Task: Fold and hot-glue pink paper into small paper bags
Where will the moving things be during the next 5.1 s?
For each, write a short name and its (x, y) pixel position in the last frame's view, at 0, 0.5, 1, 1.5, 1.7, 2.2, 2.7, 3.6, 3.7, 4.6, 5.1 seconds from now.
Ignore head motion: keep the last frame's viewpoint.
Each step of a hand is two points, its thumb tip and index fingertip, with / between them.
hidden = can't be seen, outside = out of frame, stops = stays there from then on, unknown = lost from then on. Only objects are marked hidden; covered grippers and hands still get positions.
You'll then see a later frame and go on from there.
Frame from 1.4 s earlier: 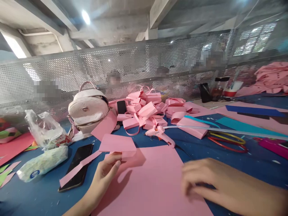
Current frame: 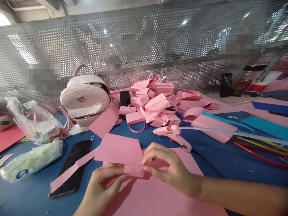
left hand: (127, 173)/(132, 168) (124, 176)/(133, 173) (125, 177)/(135, 173) (126, 177)/(136, 171) (125, 177)/(134, 171) (124, 177)/(134, 174) (125, 176)/(133, 174) (125, 174)/(133, 173) (125, 174)/(133, 173) (131, 182)/(142, 174) (134, 192)/(148, 174)
right hand: (144, 167)/(143, 166) (144, 165)/(145, 166) (144, 164)/(146, 166) (144, 163)/(144, 164) (144, 164)/(146, 165) (144, 164)/(147, 166) (144, 164)/(146, 166) (145, 163)/(145, 164) (145, 162)/(144, 163) (147, 160)/(148, 164) (144, 167)/(145, 167)

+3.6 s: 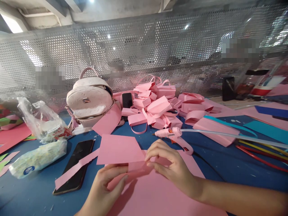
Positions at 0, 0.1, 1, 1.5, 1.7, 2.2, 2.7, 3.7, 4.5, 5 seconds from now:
folded pink paper bag: (122, 151) (121, 151) (123, 153) (124, 155) (124, 157) (124, 159) (125, 155) (124, 164) (127, 156) (125, 159)
left hand: (127, 173)/(135, 172) (127, 173)/(135, 172) (134, 180)/(145, 174) (137, 191)/(150, 173) (136, 193)/(151, 173) (136, 193)/(146, 172) (136, 188)/(147, 171) (137, 200)/(150, 174) (135, 197)/(151, 173) (132, 198)/(149, 180)
right hand: (148, 162)/(147, 163) (147, 162)/(146, 163) (149, 159)/(151, 164) (147, 166)/(148, 167) (146, 165)/(149, 168) (149, 162)/(152, 168) (148, 158)/(152, 164) (147, 166)/(151, 172) (144, 173)/(146, 172) (143, 179)/(143, 175)

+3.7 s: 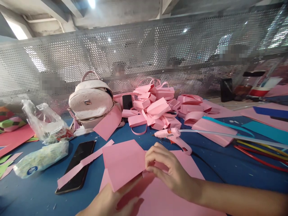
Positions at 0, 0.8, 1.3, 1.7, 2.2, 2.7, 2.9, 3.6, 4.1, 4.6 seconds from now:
folded pink paper bag: (124, 163) (127, 156) (125, 159) (125, 164) (126, 166) (126, 169) (125, 168) (127, 160) (126, 162) (125, 162)
left hand: (137, 198)/(149, 173) (135, 195)/(150, 172) (132, 196)/(148, 179) (135, 195)/(148, 176) (132, 199)/(147, 177) (135, 201)/(146, 176) (134, 199)/(146, 175) (138, 195)/(146, 170) (142, 183)/(151, 167) (137, 193)/(146, 170)
right hand: (146, 165)/(150, 170) (143, 171)/(145, 170) (142, 177)/(142, 173) (144, 177)/(141, 172) (145, 174)/(147, 175) (144, 169)/(148, 175) (143, 171)/(146, 173) (144, 168)/(153, 173) (144, 164)/(147, 168) (147, 160)/(145, 166)

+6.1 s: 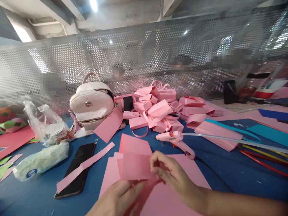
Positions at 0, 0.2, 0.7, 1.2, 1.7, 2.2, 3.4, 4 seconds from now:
folded pink paper bag: (134, 160) (132, 167) (135, 163) (151, 177) (165, 191) outside (139, 164) (139, 176)
left hand: (136, 202)/(149, 179) (135, 201)/(154, 181) (137, 202)/(146, 184) (143, 213)/(150, 208) outside/(133, 146) (149, 195)/(158, 173) (128, 164)/(138, 154) (147, 197)/(150, 180)
right hand: (150, 166)/(155, 172) (153, 163)/(160, 179) unknown

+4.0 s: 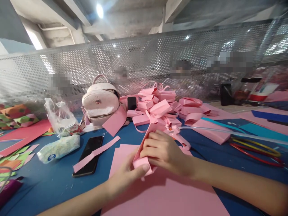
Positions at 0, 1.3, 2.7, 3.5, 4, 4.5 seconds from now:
left hand: (152, 162)/(153, 158) (151, 163)/(151, 144) (148, 167)/(143, 138) (136, 154)/(144, 146) (137, 156)/(145, 153) (139, 158)/(146, 154)
right hand: (141, 154)/(144, 158) (147, 142)/(147, 150) (147, 142)/(150, 149) (150, 140)/(149, 145) (152, 142)/(146, 145) (146, 147)/(143, 147)

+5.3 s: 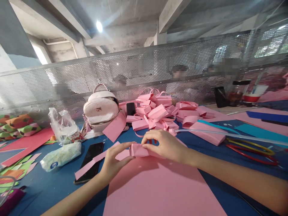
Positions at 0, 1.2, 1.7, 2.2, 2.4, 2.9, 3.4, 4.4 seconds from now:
folded pink paper bag: (142, 151) (151, 158) (144, 157) (143, 151) (142, 156) (142, 158) (144, 162) (144, 158)
left hand: (136, 156)/(135, 144) (136, 160)/(139, 143) (139, 163)/(142, 145) (133, 154)/(131, 133) (126, 155)/(136, 137) (126, 144)/(135, 137) (131, 162)/(128, 161) (130, 157)/(127, 158)
right hand: (144, 145)/(143, 147) (143, 143)/(147, 149) (143, 148)/(147, 152) (152, 153)/(150, 157) (156, 164)/(151, 166) (157, 170)/(151, 171) (154, 173)/(151, 173) (152, 160)/(153, 162)

